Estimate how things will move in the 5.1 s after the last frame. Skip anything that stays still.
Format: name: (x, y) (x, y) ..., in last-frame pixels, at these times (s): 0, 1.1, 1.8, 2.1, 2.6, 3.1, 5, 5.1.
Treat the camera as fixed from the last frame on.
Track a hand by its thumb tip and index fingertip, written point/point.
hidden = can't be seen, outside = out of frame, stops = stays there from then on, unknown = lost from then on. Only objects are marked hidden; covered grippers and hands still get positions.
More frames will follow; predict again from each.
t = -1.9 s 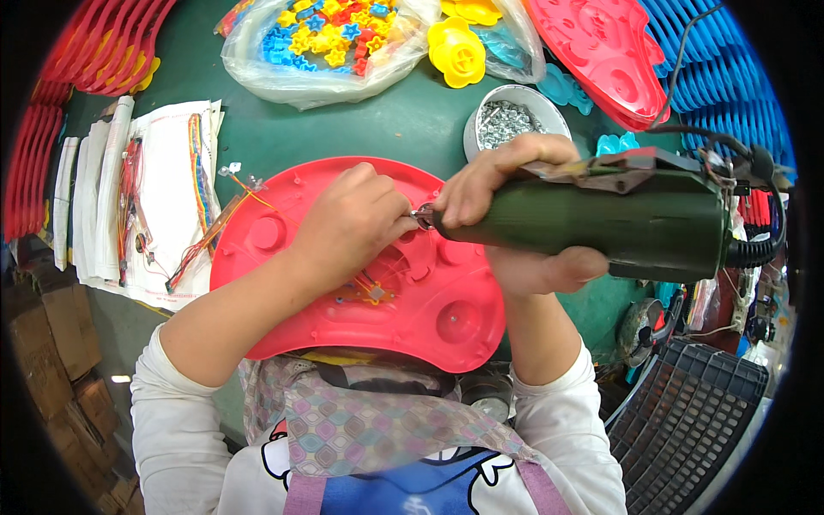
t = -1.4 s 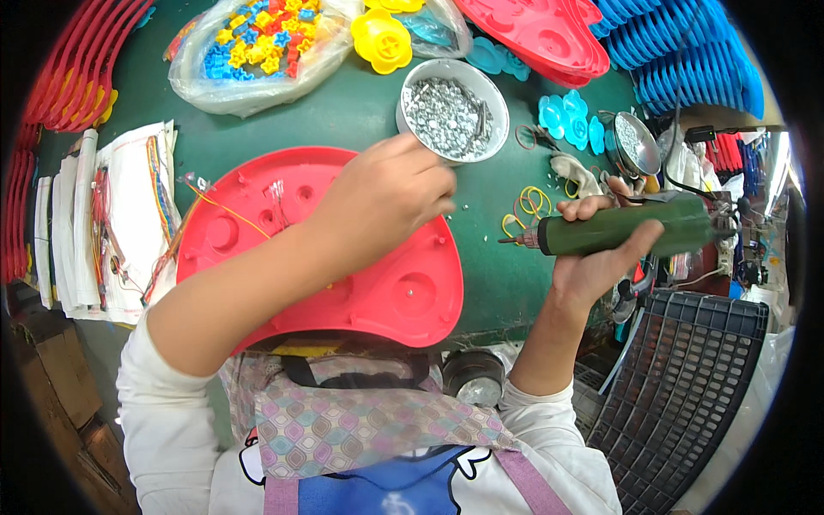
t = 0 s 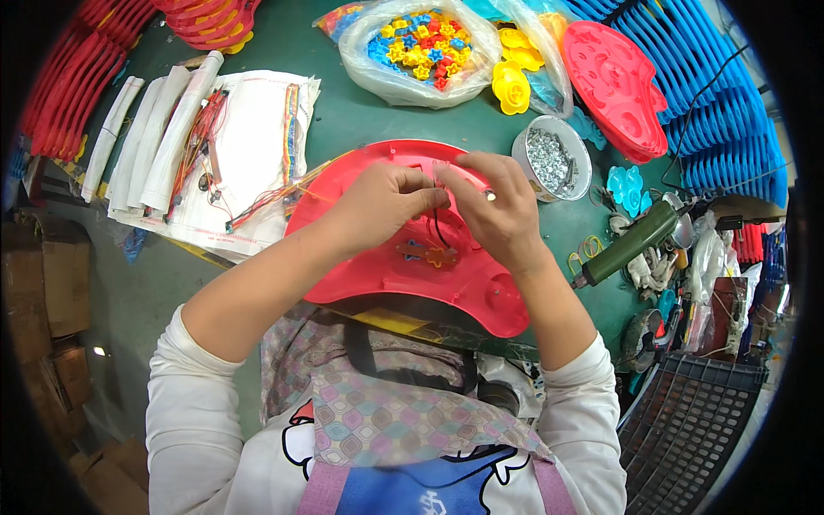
red plastic toy tray: (418, 239) (418, 239) (418, 239) (418, 239) (409, 234) (435, 163) hidden hidden
left hand: (437, 192)/(441, 203) (396, 215)/(393, 196) (421, 210)/(431, 189) (417, 212)/(437, 187) (296, 225)/(294, 217) (299, 169)/(298, 123) (322, 280)/(347, 262) (324, 290)/(348, 265)
right hand: (456, 195)/(447, 172) (426, 195)/(423, 190) (468, 203)/(465, 192) (476, 218)/(478, 210) (462, 239)/(471, 213) (423, 305)/(431, 264) (556, 102)/(564, 138) (559, 103)/(564, 136)

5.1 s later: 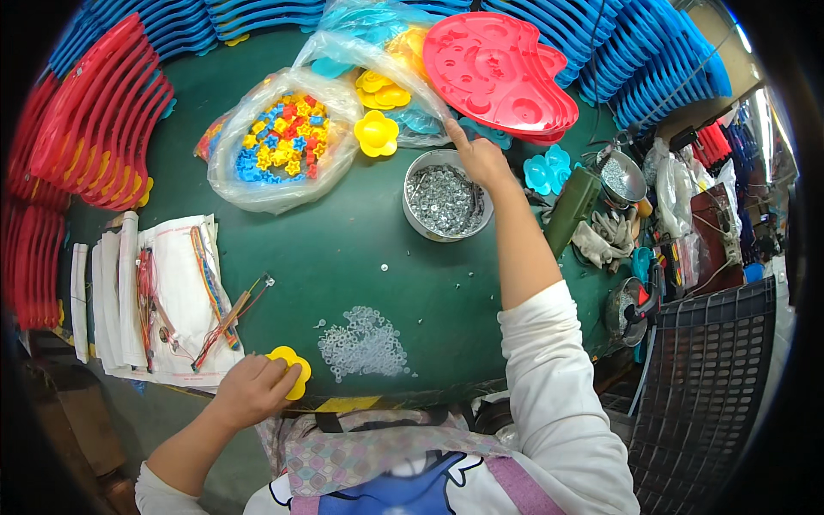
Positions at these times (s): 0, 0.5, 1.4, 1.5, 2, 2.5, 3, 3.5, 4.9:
red plastic toy tray: (493, 71) (493, 71) (331, 284) (320, 268) (351, 301) (350, 301) (347, 301) (358, 297) (345, 311)
left hand: (289, 391)/(296, 368) (455, 115)/(451, 122) (173, 304)/(186, 274) (180, 336)/(189, 304) (270, 365)/(247, 337) (276, 367)/(249, 339) (282, 363)/(255, 344) (308, 372)/(296, 352) (297, 145)/(288, 138)
right hand: (445, 124)/(470, 149) (514, 232)/(485, 227) (473, 248)/(439, 229) (450, 273)/(433, 243) (447, 305)/(452, 275) (453, 300)/(454, 271) (454, 297)/(454, 269) (454, 299)/(461, 251) (309, 153)/(313, 143)

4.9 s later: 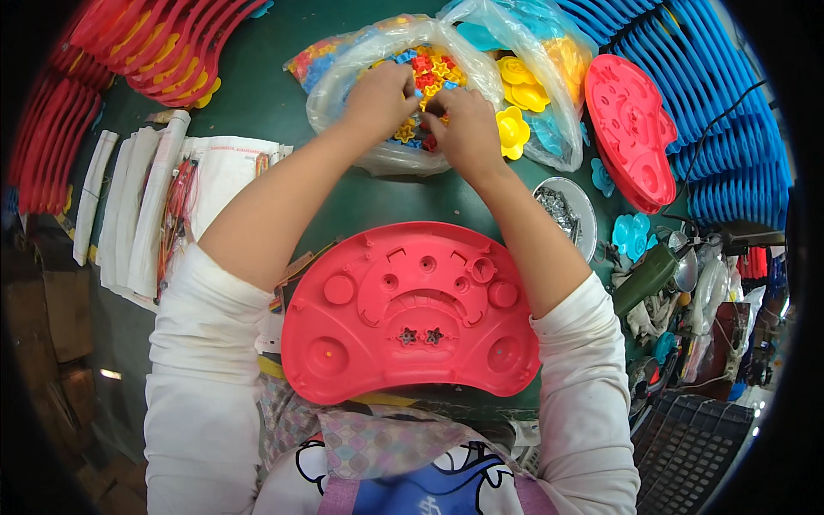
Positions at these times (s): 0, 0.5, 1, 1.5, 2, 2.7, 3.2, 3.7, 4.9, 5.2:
green electric screwdriver: (644, 281) (644, 281) (644, 281) (644, 281) (644, 281) (644, 281) (644, 281) (631, 286) (508, 438) (535, 457)
small blue star button: hidden (370, 273) (413, 334) (409, 335) (409, 335) (412, 331) (416, 340) (412, 331) stops
small yellow star button: hidden (417, 230) (436, 336) (436, 336) (436, 336) (431, 331) (433, 331) stops
left hand: (412, 102)/(404, 90) (370, 280)/(369, 261) (402, 330)/(404, 322) (425, 396)/(431, 386) (442, 388)/(441, 384) (403, 335)/(402, 323) (406, 339)/(408, 328) (400, 325)/(400, 320) (393, 376)/(395, 375) (408, 390)/(409, 383)
right hand: (423, 116)/(430, 108) (417, 235)/(424, 214) (438, 331)/(440, 318) (467, 396)/(465, 387) (477, 398)/(479, 396) (441, 327)/(440, 318) (438, 323)/(441, 309) (631, 304)/(649, 293) (483, 464)/(484, 364) (549, 488)/(543, 384)

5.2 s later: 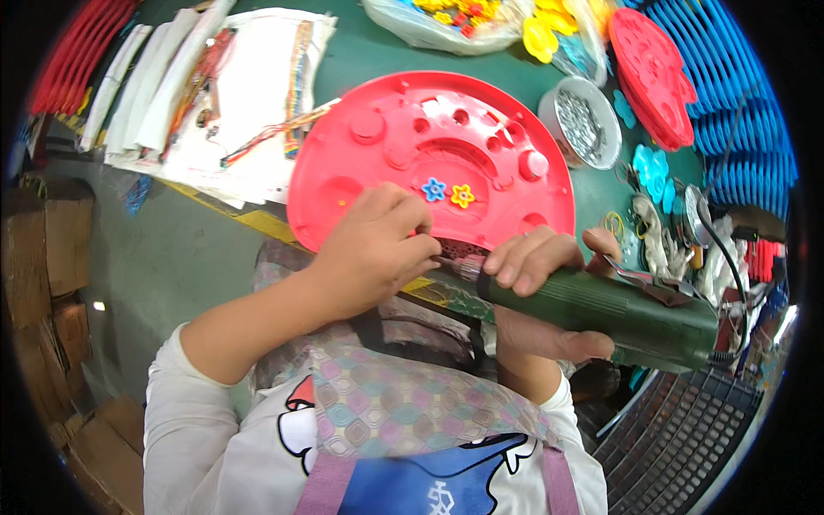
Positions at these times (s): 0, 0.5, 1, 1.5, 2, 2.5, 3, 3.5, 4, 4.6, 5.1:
green electric screwdriver: (596, 309) (596, 312) (609, 299) (625, 299) (625, 307) (646, 276) (617, 231) (596, 223) (554, 274) (603, 293) (632, 257)
brown circuit strip with wires: (303, 120) (303, 120) (326, 112) (145, 3) (304, 69) (452, 187) (450, 196) (454, 196) (458, 187) (468, 188) (468, 188)
left hand: (426, 263)/(429, 249) (436, 253)/(434, 240) (323, 115)/(316, 109) outside/(129, 4) (319, 86)/(307, 78) (426, 193)/(432, 176) (434, 207)/(440, 191) (441, 205)/(445, 195) (444, 192)/(450, 172) (426, 252)/(436, 228) (468, 213)/(472, 200)
right hand: (609, 372)/(594, 216) (608, 384)/(604, 221) (619, 371)/(601, 201) (636, 358)/(613, 202) (640, 358)/(617, 216) (682, 324)/(643, 189) (613, 284)/(588, 147) (565, 275)/(540, 119) (560, 344)/(516, 196) (634, 369)/(615, 209) (654, 336)/(632, 171)

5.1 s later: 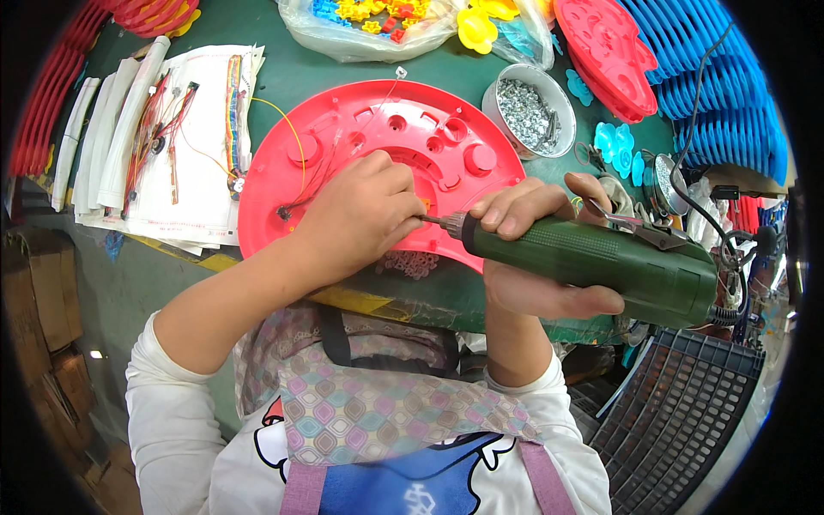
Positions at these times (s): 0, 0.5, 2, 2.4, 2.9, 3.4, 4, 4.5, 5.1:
green electric screwdriver: (586, 259) (585, 240) (566, 229) (537, 225) (486, 208) (549, 230) (560, 285) (357, 178) (378, 152)
brown circuit strip with wires: (422, 205) hidden (423, 203) (387, 200) (390, 201) stops
small round speaker with wires: hidden hidden hidden hidden hidden hidden (242, 180) (242, 172) (258, 194)
left hand: (415, 226)/(416, 213) (418, 221)/(415, 208) (412, 212)/(407, 204) (377, 212)/(367, 201) (362, 201)/(357, 195) (376, 224)/(374, 206) (369, 274)/(386, 255) (231, 179)/(231, 164) (235, 214)/(234, 181)
right hand: (623, 335)/(578, 163) (605, 315)/(555, 151) (565, 312)/(513, 144) (564, 310)/(478, 124) (447, 274)/(394, 118) (584, 309)/(495, 132) (609, 353)/(505, 208) (311, 228)/(311, 156) (364, 153)/(321, 162)

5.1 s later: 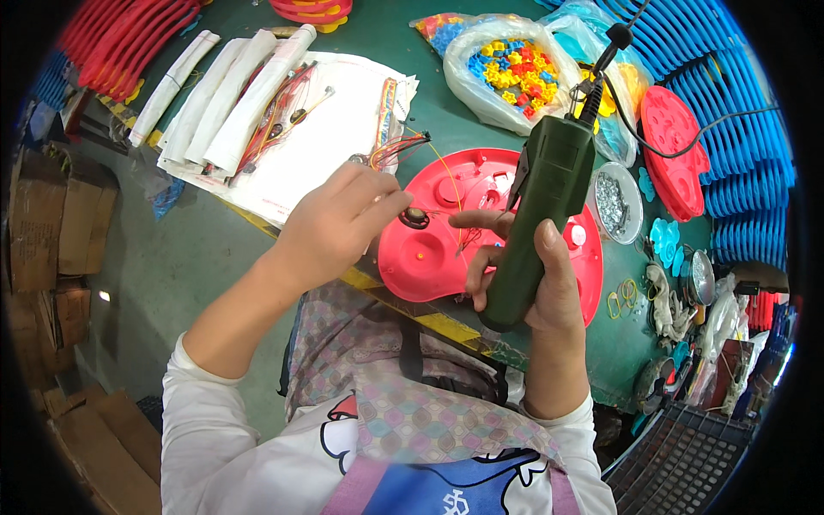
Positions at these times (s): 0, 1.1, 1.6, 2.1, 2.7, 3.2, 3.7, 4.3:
green electric screwdriver: (541, 219) (607, 272) (641, 280) (676, 326) (672, 316) (667, 343) (663, 353) (649, 340)
small round speaker with wires: (413, 216) (531, 211) (549, 205) (554, 209) (561, 214) stops
left hand: (382, 226)/(397, 198) (538, 224)/(547, 207) (547, 210)/(552, 201) (537, 210)/(549, 206) (561, 284)/(573, 274) (558, 306)/(566, 297) (549, 308)/(557, 295) (530, 319)/(534, 294)
right hand: (544, 220)/(481, 209) (621, 286)/(564, 240) (657, 282)/(608, 249) (700, 340)/(684, 283) (681, 321)/(673, 279) (678, 384)/(678, 302) (660, 399)/(665, 308) (652, 356)/(639, 286)

